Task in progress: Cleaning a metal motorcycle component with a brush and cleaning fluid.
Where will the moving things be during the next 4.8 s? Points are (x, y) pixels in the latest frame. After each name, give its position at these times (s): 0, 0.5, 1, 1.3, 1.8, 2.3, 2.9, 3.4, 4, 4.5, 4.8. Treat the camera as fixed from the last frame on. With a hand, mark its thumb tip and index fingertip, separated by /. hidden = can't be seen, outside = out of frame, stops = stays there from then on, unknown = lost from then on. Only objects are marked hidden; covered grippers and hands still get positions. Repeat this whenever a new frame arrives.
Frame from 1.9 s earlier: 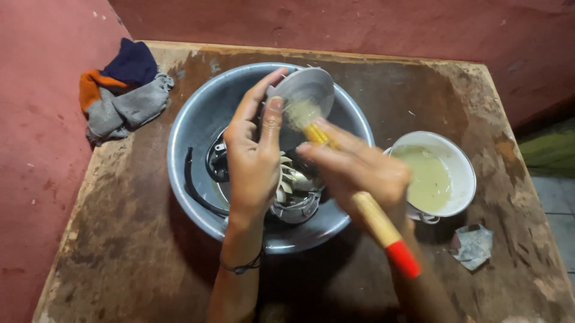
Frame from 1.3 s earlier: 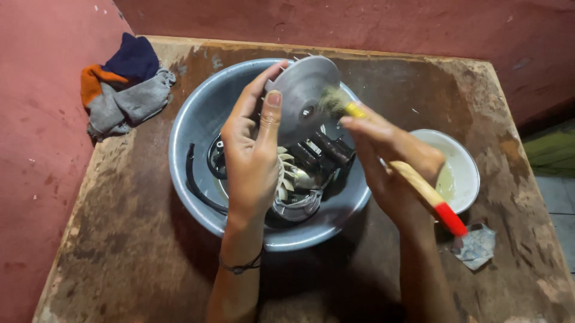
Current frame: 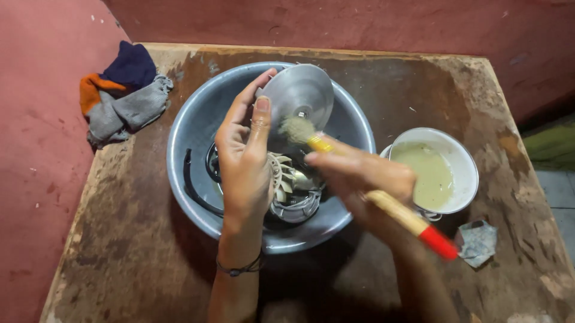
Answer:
round finned metal pulley: (298, 108) (307, 109) (303, 103) (308, 99) (316, 103) (308, 108) (319, 114) (316, 116) (315, 118) (308, 116) (303, 120)
wooden paintbrush with red tip: (370, 190) (401, 159) (346, 194) (389, 161) (372, 189) (382, 203) (412, 174) (370, 213) (422, 167) (376, 207) (374, 192)
left hand: (267, 100)/(273, 71) (279, 98)/(285, 71) (269, 96)/(277, 72) (273, 97)/(279, 71) (282, 100)/(290, 74) (281, 102)/(288, 78) (295, 108)/(299, 86) (289, 106)/(297, 85) (287, 109)/(294, 87) (278, 110)/(287, 85) (275, 108)/(287, 87)
right hand: (327, 163)/(323, 151) (344, 133)/(341, 116) (318, 158)/(306, 148) (337, 137)/(335, 119) (342, 143)/(331, 132) (341, 167)/(335, 159) (364, 135)/(364, 124) (331, 171)/(325, 157) (370, 127)/(369, 114) (333, 165)/(330, 151) (330, 159)/(324, 138)

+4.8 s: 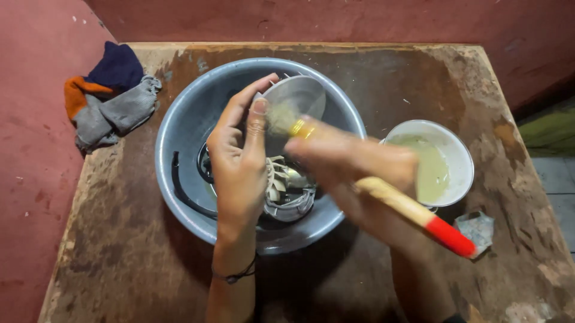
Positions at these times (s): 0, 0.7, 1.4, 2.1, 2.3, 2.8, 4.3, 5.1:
round finned metal pulley: (293, 111) (300, 119) (306, 117) (309, 113) (301, 112) (298, 119) (286, 97) (280, 94)
wooden paintbrush with red tip: (367, 183) (390, 155) (397, 161) (407, 164) (368, 192) (359, 174) (348, 209) (341, 217)
left hand: (263, 99)/(275, 77) (279, 100)/(288, 80) (286, 98)/(294, 76) (285, 94)/(297, 75) (271, 95)/(284, 76) (274, 97)/(286, 80) (237, 89)/(251, 63) (225, 91)/(239, 62)
right hand: (321, 151)/(313, 129) (336, 118)/(328, 97) (337, 128)/(335, 112) (350, 140)/(341, 123) (327, 166)/(321, 151) (333, 151)/(310, 137) (314, 170)/(302, 164) (313, 176)/(303, 171)

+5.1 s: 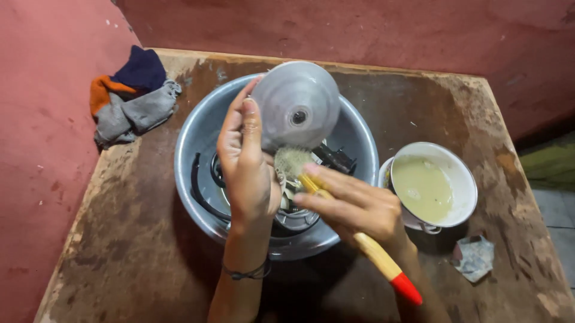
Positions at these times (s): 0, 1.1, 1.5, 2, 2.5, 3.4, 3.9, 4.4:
round finned metal pulley: (296, 109) (314, 111) (284, 117) (289, 107) (297, 106) (293, 118) (297, 119) (299, 117)
wooden paintbrush with red tip: (349, 228) (395, 184) (378, 199) (375, 196) (371, 198) (378, 195) (366, 197) (381, 190)
left hand: (246, 103)/(260, 77) (268, 106)/(279, 81) (234, 105)/(250, 83) (236, 108)/(248, 85) (242, 113)/(253, 86) (265, 118)/(270, 96) (268, 116)/(276, 99) (274, 114)/(280, 96)
right hand: (323, 186)/(315, 181) (347, 176)/(339, 162) (344, 163)/(341, 154) (330, 170)/(323, 158) (324, 177)/(319, 166) (330, 169)/(328, 162) (330, 157)/(323, 150) (338, 157)/(334, 146)

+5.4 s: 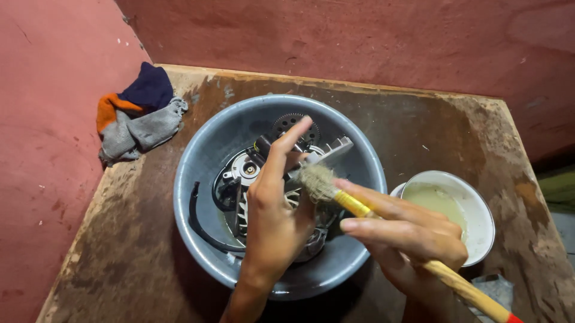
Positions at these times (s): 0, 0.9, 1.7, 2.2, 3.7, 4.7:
round finned metal pulley: (316, 161) (323, 177) (330, 161) (346, 150) (289, 171) (307, 173)
wooden paintbrush with red tip: (415, 253) (462, 231) (389, 167) (407, 170) (399, 205) (392, 248)
left hand: (322, 179)/(304, 120) (317, 189)/(321, 129) (327, 199)/(353, 201) (320, 158)/(324, 150) (286, 166)/(292, 99) (288, 151)/(318, 115)
right hand: (361, 215)/(361, 213) (396, 200)/(396, 196) (374, 165)/(359, 162) (371, 158)/(363, 142) (365, 192)/(377, 145) (346, 227)/(340, 215)

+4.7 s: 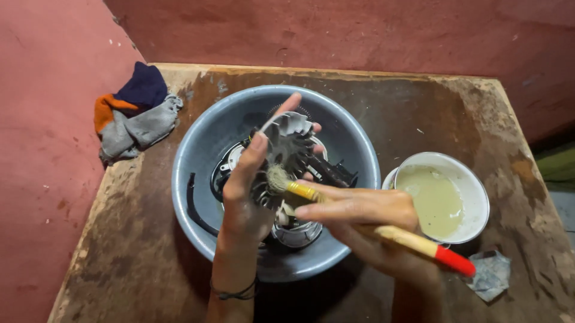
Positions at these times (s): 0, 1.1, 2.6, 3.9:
round finned metal pulley: (286, 157) (294, 165) stops
wooden paintbrush with red tip: (368, 224) (394, 203) (387, 227) (395, 230)
left hand: (262, 135)/(296, 100) (277, 143)/(302, 103) (278, 148)/(302, 103) (287, 157)/(308, 105)
right hand: (325, 207)/(317, 195) (341, 190)/(329, 176) (344, 207)/(336, 200) (343, 207)/(336, 200)

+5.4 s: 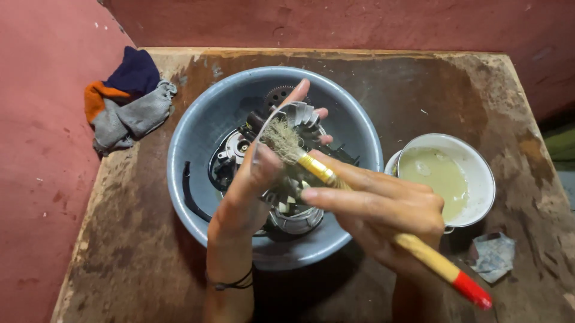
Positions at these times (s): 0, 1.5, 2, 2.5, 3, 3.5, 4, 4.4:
round finned metal pulley: (289, 148) (296, 151) (301, 155) (301, 151) (275, 140) (288, 144) (286, 148) (291, 143)
wooden paintbrush with red tip: (377, 223) (404, 224) (408, 212) (395, 204) (376, 208) (405, 208) (418, 207) (395, 218)
left hand: (266, 157)/(299, 90) (281, 162)/(309, 88) (293, 170)/(311, 90) (294, 163)/(304, 84) (249, 140)/(273, 68) (240, 140)/(292, 74) (259, 153)/(295, 76) (244, 136)/(298, 76)
right hand: (330, 198)/(320, 190) (360, 197)/(350, 183) (369, 184)/(357, 170) (366, 186)/(355, 170) (340, 203)/(318, 175) (359, 181)/(358, 137) (371, 179)/(378, 129) (347, 186)/(352, 143)

